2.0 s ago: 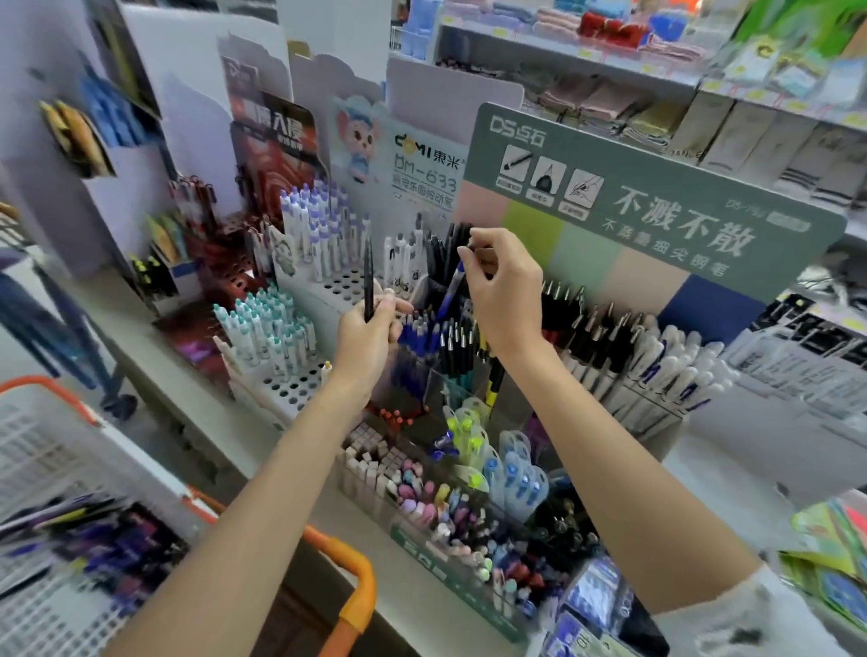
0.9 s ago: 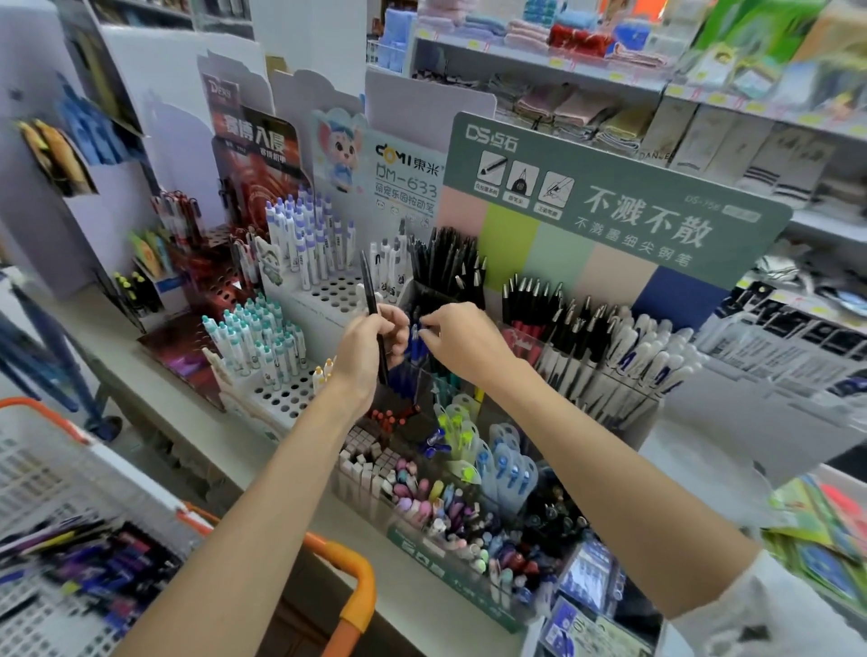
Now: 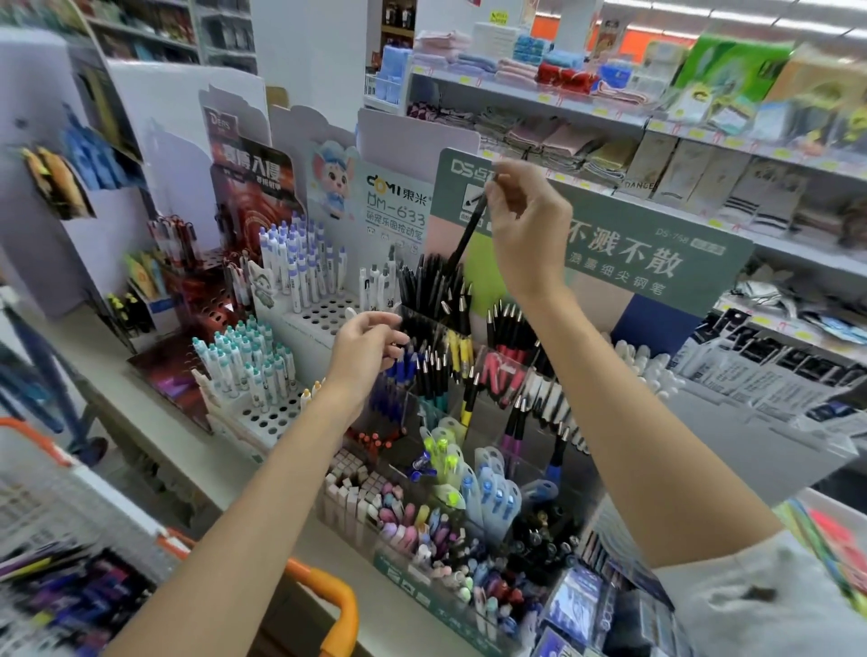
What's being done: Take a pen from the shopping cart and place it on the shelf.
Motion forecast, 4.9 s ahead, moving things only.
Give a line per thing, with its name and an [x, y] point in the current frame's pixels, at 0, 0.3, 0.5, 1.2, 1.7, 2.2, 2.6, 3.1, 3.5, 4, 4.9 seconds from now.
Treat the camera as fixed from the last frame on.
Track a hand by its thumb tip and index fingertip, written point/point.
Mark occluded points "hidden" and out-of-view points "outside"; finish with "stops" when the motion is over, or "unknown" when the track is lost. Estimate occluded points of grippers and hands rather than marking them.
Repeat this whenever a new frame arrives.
slim black pen: [465, 238] [436, 284] hidden hidden hidden hidden hidden hidden hidden hidden hidden
bunch of assorted pens: hidden hidden hidden hidden [57, 612] [78, 602] [96, 611] [67, 648] outside outside outside
left hand: [384, 336]/[398, 324] [385, 335]/[402, 325] [376, 335]/[396, 326] [47, 576]/[75, 557] [63, 654]/[79, 655] [120, 584]/[46, 654] [143, 600]/[68, 648] [94, 647]/outside outside outside/[35, 600] outside
right hand: [494, 188]/[496, 170] [446, 271]/[444, 263] [449, 262]/[444, 243] [158, 531]/[144, 526] [177, 576]/[134, 542] [176, 580]/[146, 567] [175, 576]/[153, 571] [175, 574]/[156, 574] [165, 570]/[151, 569] [16, 542]/[27, 530] outside

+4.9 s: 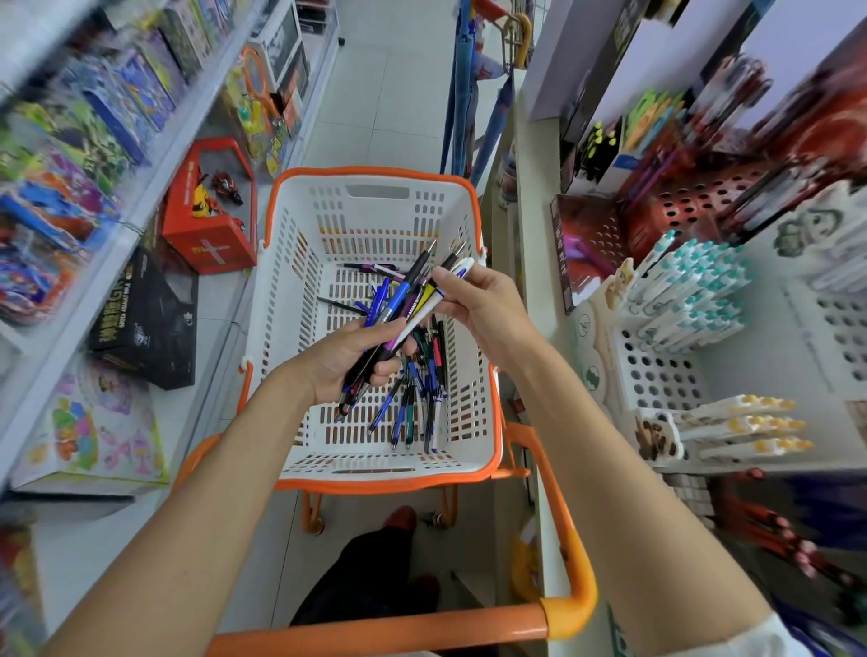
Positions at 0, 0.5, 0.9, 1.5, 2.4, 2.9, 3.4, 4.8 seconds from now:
bunch of assorted pens: [390, 325] [380, 310] [401, 312] [395, 314] [375, 297] [393, 300] [407, 297] [426, 297]
purple-grip pen: hidden hidden hidden [412, 316] [402, 276] [421, 312] [444, 308] [448, 305]
white pen with blue clip: [433, 301] [448, 295] [440, 305] [412, 292] [374, 273] [402, 273] [422, 281] hidden
yellow-grip pen: [423, 298] [438, 293] [428, 310] [424, 317] [395, 283] [412, 283] [432, 294] [457, 275]
left hand: [412, 326]/[419, 332] [406, 296]/[422, 294] [426, 311]/[437, 316] [422, 333]/[430, 328] [398, 287]/[401, 283] [419, 302]/[426, 303] [416, 304]/[442, 305] [449, 310]/[464, 302]
right hand: [436, 281]/[427, 283] [450, 269]/[450, 270] [429, 264]/[439, 256] [423, 299]/[431, 287] [416, 297]/[411, 280] [415, 277]/[427, 260] [435, 277]/[427, 272] [450, 189]/[456, 175]

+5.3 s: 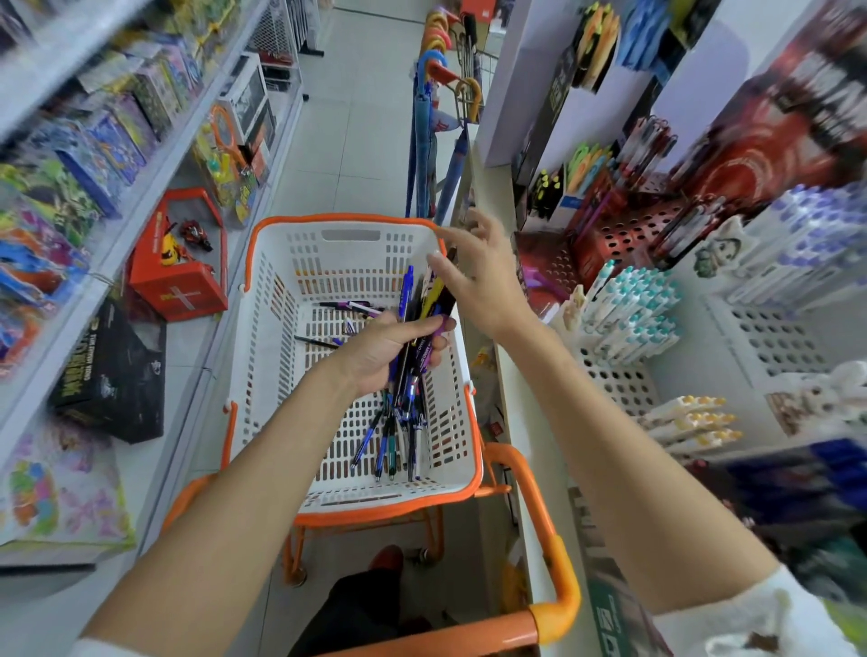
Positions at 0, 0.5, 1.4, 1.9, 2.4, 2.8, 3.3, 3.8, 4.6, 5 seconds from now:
bunch of assorted pens: [420, 325] [385, 325] [659, 335] outside outside outside outside outside outside outside
white pen with blue clip: hidden hidden [695, 301] hidden hidden hidden hidden outside outside outside
yellow-grip pen: [432, 295] [374, 289] [669, 311] outside outside outside outside outside outside outside
left hand: [447, 324]/[454, 326] [404, 311]/[415, 306] [688, 361]/[687, 354] outside outside outside outside outside outside outside
right hand: [424, 263]/[432, 236] [471, 226]/[474, 224] [693, 373]/[651, 353] outside outside outside outside outside outside outside

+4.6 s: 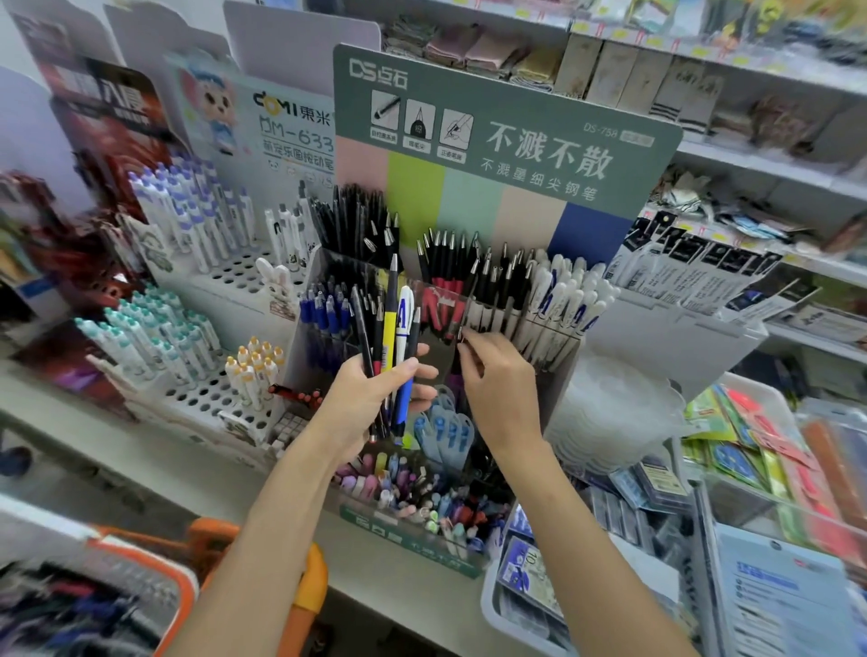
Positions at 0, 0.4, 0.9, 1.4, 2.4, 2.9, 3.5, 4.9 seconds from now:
bunch of assorted pens: [390, 350] [426, 349] [432, 350] [439, 350] [456, 314] [469, 310] [464, 304] [345, 308]
blue-grip pen: [408, 379] [460, 373] [529, 388] hidden hidden hidden hidden hidden
white pen with blue clip: [402, 339] [444, 343] [458, 346] [478, 345] [643, 230] [644, 241] [567, 301] hidden
yellow-grip pen: [389, 333] [429, 334] [436, 339] [449, 334] [465, 299] [479, 293] [474, 287] [402, 284]
left hand: [413, 361]/[424, 351] [448, 364]/[460, 359] [452, 368]/[461, 355] [466, 363]/[476, 356] [481, 324]/[495, 323] [495, 320]/[507, 318] [491, 314]/[506, 315] [359, 294]/[382, 289]
right hand: [466, 346]/[467, 325] [488, 320]/[490, 308] [545, 363]/[547, 351] [488, 327]/[503, 291] [667, 200]/[690, 169] [659, 220]/[674, 190] [601, 234]/[588, 206] [412, 210]/[406, 203]

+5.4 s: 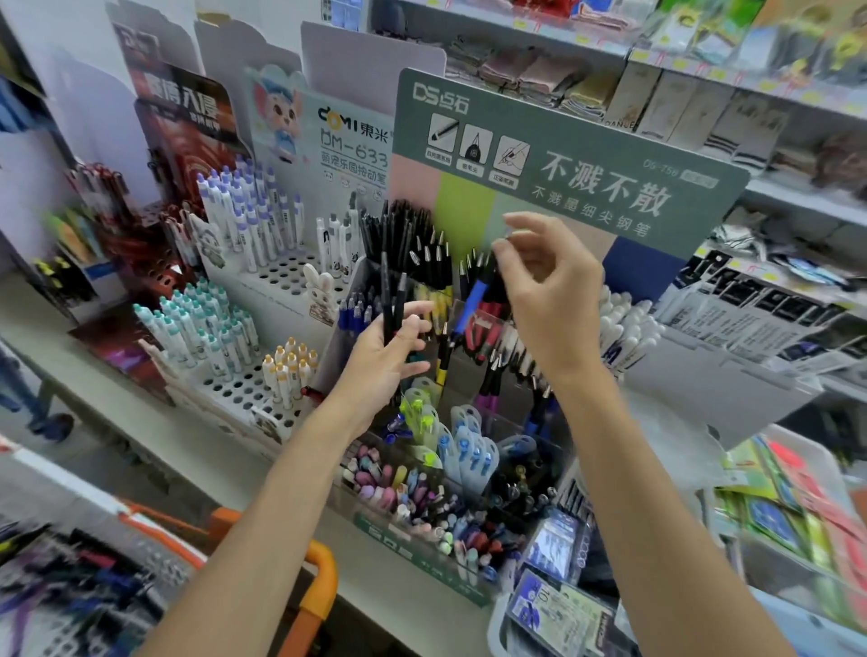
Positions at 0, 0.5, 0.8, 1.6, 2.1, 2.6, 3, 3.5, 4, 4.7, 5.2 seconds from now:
bunch of assorted pens: [393, 314] [478, 361] [491, 366] hidden hidden hidden hidden hidden hidden hidden hidden
blue-grip pen: [471, 303] [561, 411] [546, 425] hidden hidden hidden hidden hidden hidden hidden hidden
pink-grip pen: hidden [482, 375] [494, 389] [547, 252] [496, 314] hidden hidden hidden hidden hidden hidden
slim black pen: hidden [474, 347] [488, 355] [437, 307] [460, 336] [429, 258] [388, 223] [391, 227] [395, 225] [413, 203] [413, 198]
left hand: [416, 317]/[436, 309] [490, 368]/[504, 371] [506, 367]/[525, 374] [451, 327]/[469, 325] [458, 331]/[479, 345] [408, 293]/[424, 285] [333, 296]/[354, 288] [333, 304]/[357, 294] [348, 306]/[372, 300] stops
right hand: [502, 247]/[504, 222] [574, 386]/[579, 371] [562, 403]/[565, 382] [567, 216]/[583, 192] [524, 232]/[515, 230] [436, 212]/[438, 188] [401, 184]/[401, 165] [408, 185]/[404, 178] [406, 184]/[402, 179] [431, 140]/[428, 142] [431, 132]/[423, 131]

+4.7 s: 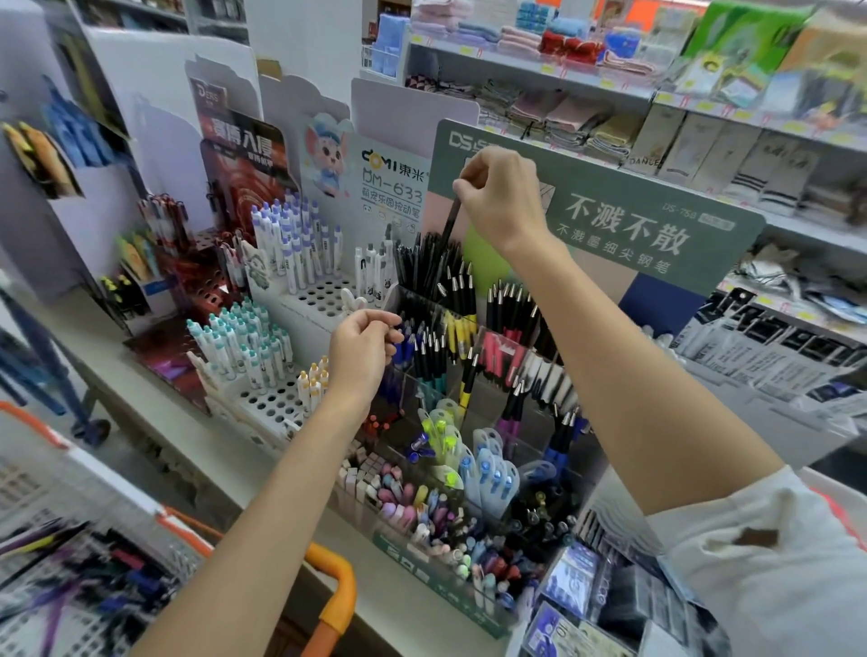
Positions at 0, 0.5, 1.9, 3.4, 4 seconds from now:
second bunch of assorted pens: hidden hidden hidden [106, 571] [76, 621]
left hand: [376, 329]/[398, 324] [377, 327]/[399, 321] [233, 369]/[255, 362] [144, 560]/[71, 608] [95, 598]/[95, 611]
right hand: [464, 181]/[461, 183] [465, 175]/[458, 173] [301, 279]/[290, 296] [158, 560]/[139, 553] [153, 558]/[149, 561]

